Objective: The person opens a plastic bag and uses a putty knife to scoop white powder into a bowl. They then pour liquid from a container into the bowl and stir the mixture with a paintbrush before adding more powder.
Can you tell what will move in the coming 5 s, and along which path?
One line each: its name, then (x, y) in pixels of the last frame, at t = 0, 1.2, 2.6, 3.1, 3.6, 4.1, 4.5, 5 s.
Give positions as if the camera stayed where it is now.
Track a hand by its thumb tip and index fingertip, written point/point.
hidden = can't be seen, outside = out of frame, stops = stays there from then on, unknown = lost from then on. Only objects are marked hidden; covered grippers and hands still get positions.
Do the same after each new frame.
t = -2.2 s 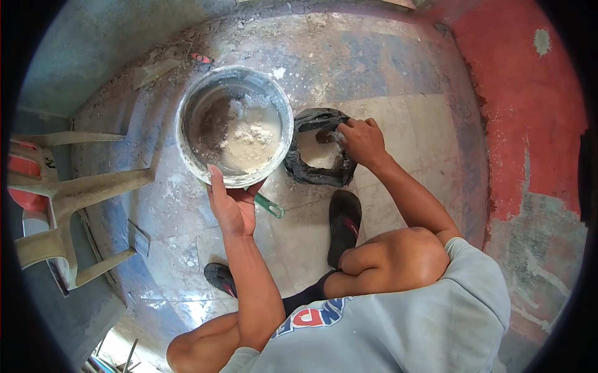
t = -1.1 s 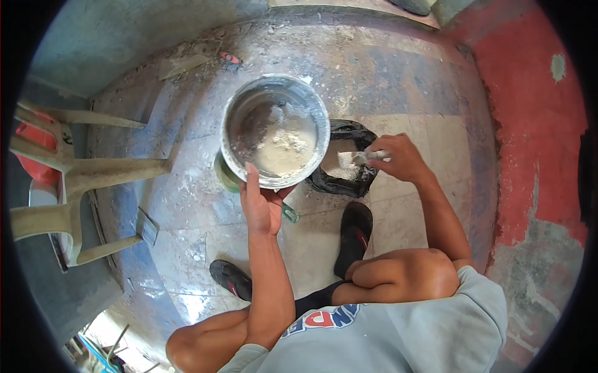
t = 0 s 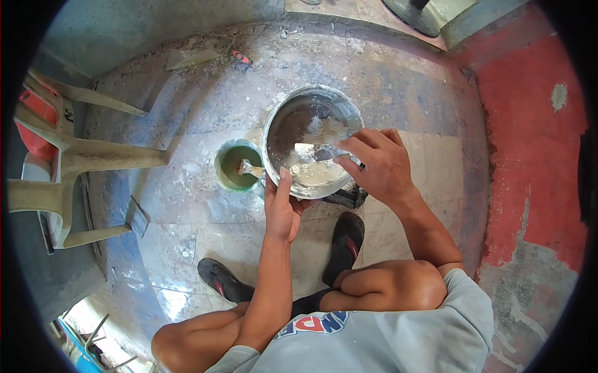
round gray mixing bowl: (313, 142) (293, 137) (297, 140) (302, 141) (306, 142) (311, 144) (310, 143) (302, 142)
putty knife: (327, 153) (393, 137) (363, 141) (358, 137) (361, 132) (334, 150) (330, 145) (374, 123)
left hand: (283, 169)/(286, 157) (264, 168)/(269, 154) (267, 168)/(271, 156) (269, 170)/(277, 157) (273, 170)/(279, 157) (280, 171)/(281, 158) (280, 172)/(281, 157) (272, 172)/(274, 158)
right hand: (341, 159)/(341, 147) (399, 145)/(404, 138) (372, 148)/(376, 135) (367, 146)/(369, 134) (371, 140)/(373, 129) (347, 156)/(348, 144) (344, 151)/(345, 140) (381, 133)/(388, 121)

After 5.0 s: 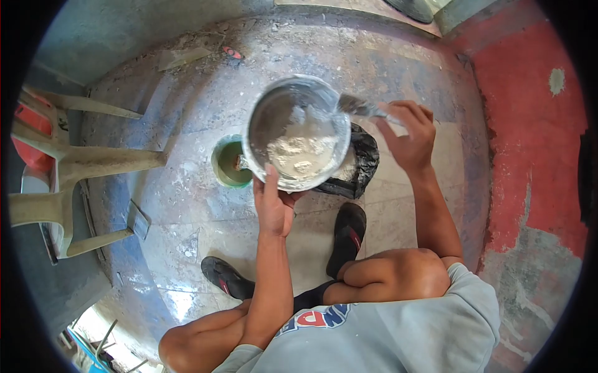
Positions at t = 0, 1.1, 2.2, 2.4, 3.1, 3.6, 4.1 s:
round gray mixing bowl: (296, 133) (275, 130) (283, 132) (277, 131) (281, 131) (293, 134) (297, 134)
putty knife: (369, 110) (360, 165) (375, 134) (366, 155) (366, 162) (310, 149) (302, 150)
left hand: (267, 166)/(269, 151) (247, 164)/(255, 149) (254, 165)/(260, 150) (246, 166)/(258, 150) (251, 165)/(260, 150) (264, 165)/(268, 150) (268, 164)/(271, 151)
right hand: (377, 120)/(383, 107) (371, 169)/(370, 159) (386, 138)/(387, 129) (375, 157)/(373, 152) (375, 169)/(374, 158) (322, 157)/(323, 145) (316, 157)/(316, 147)

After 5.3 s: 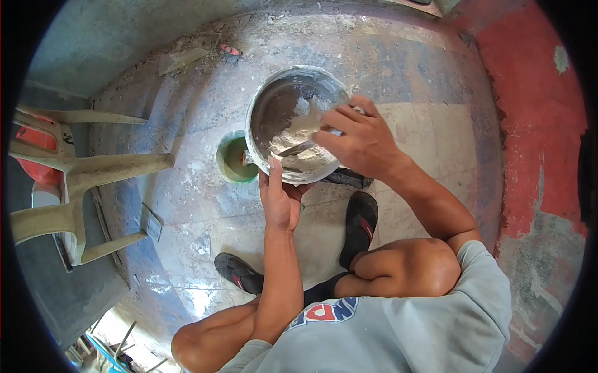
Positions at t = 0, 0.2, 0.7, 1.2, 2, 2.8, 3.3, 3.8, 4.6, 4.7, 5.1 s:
round gray mixing bowl: (300, 125) (295, 125) (282, 125) (286, 125) (292, 125) (302, 126) (306, 127) (301, 127) (300, 128) (295, 127) (274, 124)
putty knife: (308, 145) (322, 145) (381, 135) (351, 156) (358, 126) (345, 113) (333, 112) (335, 119) (344, 134) (366, 130) (365, 139)
left hand: (271, 158)/(275, 143) (267, 159)/(271, 143) (254, 161)/(261, 145) (258, 160)/(264, 144) (264, 160)/(267, 145) (274, 161)/(275, 146) (277, 161)/(278, 145) (273, 159)/(274, 145) (276, 161)/(272, 145) (272, 160)/(269, 145) (249, 163)/(253, 147)
right hand: (330, 138)/(325, 140) (348, 141)/(341, 140) (394, 140)/(392, 131) (361, 156)/(361, 150) (370, 135)/(369, 120) (360, 121)/(360, 107) (351, 120)/(347, 108) (352, 129)/(349, 117) (357, 144)/(363, 133) (379, 140)/(386, 130) (378, 144)/(378, 138)

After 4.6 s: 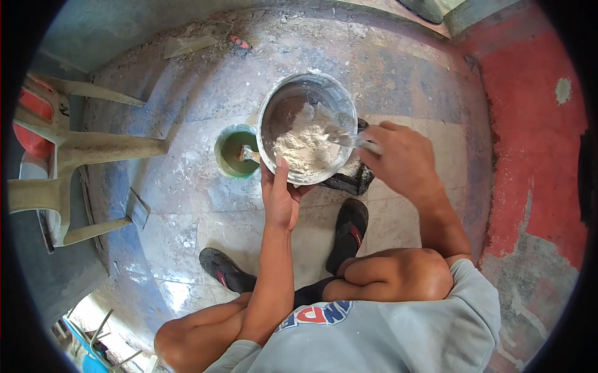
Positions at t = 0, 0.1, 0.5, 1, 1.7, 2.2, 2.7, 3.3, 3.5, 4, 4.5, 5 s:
round gray mixing bowl: (306, 129) (302, 127) (281, 122) (288, 123) (297, 125) (302, 128) (300, 127) (304, 127) (304, 127) (308, 128) (295, 128) (298, 130)
putty knife: (351, 140) (373, 139) (365, 148) (349, 164) (361, 122) (358, 115) (356, 134) (339, 140) (336, 142) (336, 122) (364, 106) (373, 117)
left hand: (279, 159)/(276, 143) (276, 157)/(273, 143) (253, 158)/(257, 142) unknown
right hand: (363, 151)/(369, 141) (385, 150)/(392, 141) (377, 154)/(377, 148) (355, 168)/(356, 160) (371, 132)/(373, 120) (368, 127)/(370, 115) (366, 143)/(367, 130) (351, 150)/(350, 137) (349, 149)/(348, 138) (351, 132)/(350, 120) (375, 119)/(380, 107) (379, 129)/(384, 115)

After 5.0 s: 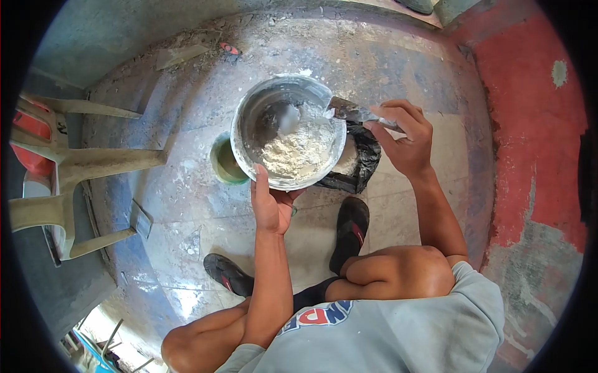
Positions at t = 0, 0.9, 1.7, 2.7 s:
round gray mixing bowl: (289, 132) (251, 127) (276, 128) (245, 129)
putty knife: (363, 115) (348, 151) (346, 115) (356, 152)
left hand: (257, 165)/(272, 150) (224, 172)/(238, 151) (252, 166)/(252, 150) (209, 180)/(230, 155)
right hand: (369, 126)/(373, 112) (360, 155)/(359, 149) (357, 125)/(357, 112) (365, 160)/(366, 151)

